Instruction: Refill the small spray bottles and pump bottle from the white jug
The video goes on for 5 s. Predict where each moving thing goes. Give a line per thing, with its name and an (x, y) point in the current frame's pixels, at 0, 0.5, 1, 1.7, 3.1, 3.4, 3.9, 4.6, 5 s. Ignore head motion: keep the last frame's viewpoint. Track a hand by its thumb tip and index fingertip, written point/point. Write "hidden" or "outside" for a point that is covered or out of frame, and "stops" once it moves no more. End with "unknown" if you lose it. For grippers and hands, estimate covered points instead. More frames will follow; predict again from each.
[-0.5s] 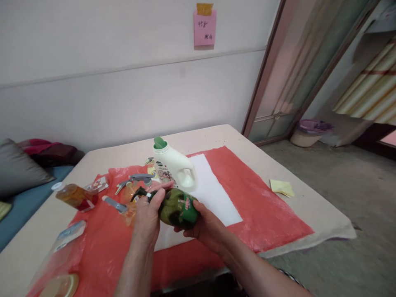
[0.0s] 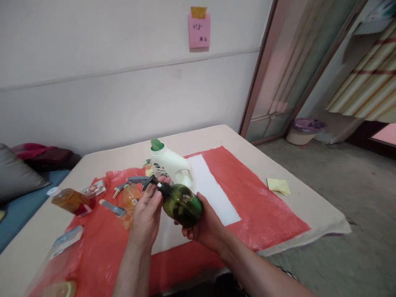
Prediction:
green pump bottle body: (183, 205) (178, 210) (175, 206) (175, 209) (181, 150) (172, 141) (161, 133) (151, 128) (154, 130)
black pump head with tube: (158, 185) (154, 190) (150, 190) (151, 191) (120, 189) (122, 188) (124, 187) stops
left hand: (160, 189)/(162, 178) (162, 192)/(160, 184) (160, 190)/(156, 184) (158, 193)/(157, 184) (103, 192)/(105, 194) (102, 192)/(104, 195) (101, 192)/(105, 194) (98, 193)/(101, 195) (103, 191)/(106, 193)
right hand: (195, 192)/(176, 210) (192, 196)/(172, 216) (187, 215)/(184, 194) (188, 205)/(180, 200) (187, 150)/(189, 144) (175, 138)/(180, 131) (158, 136)/(160, 116) (142, 128)/(147, 114) (147, 130)/(153, 113)

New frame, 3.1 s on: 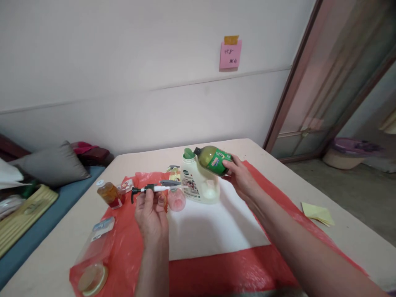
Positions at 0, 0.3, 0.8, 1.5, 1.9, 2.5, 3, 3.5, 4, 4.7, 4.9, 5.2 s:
green pump bottle body: (215, 160) (207, 151) (199, 144) (190, 139) (192, 141) (227, 184) (226, 197) (210, 212) (200, 220) stops
black pump head with tube: (150, 189) (148, 189) (147, 189) (146, 189) (149, 188) (158, 187) (167, 189) (184, 216) (183, 220) hidden hidden hidden
left hand: (150, 188)/(149, 191) (149, 189)/(148, 191) (148, 189)/(149, 191) (146, 189)/(146, 191) (150, 188)/(150, 190) (159, 188)/(159, 189) (172, 189)/(168, 190) (186, 223)/(182, 225) (182, 221)/(177, 222) (200, 225)/(195, 217) (201, 223)/(196, 217) (200, 215)/(197, 213)
right hand: (223, 161)/(222, 155) (212, 149)/(214, 142) (197, 146)/(198, 128) (184, 138)/(188, 126) (188, 140)/(192, 125) (241, 183)/(234, 181) (237, 212)/(228, 188) (212, 232)/(209, 200) (204, 240)/(205, 208) (205, 232)/(205, 208) (203, 231)/(205, 209) (209, 227)/(209, 206)

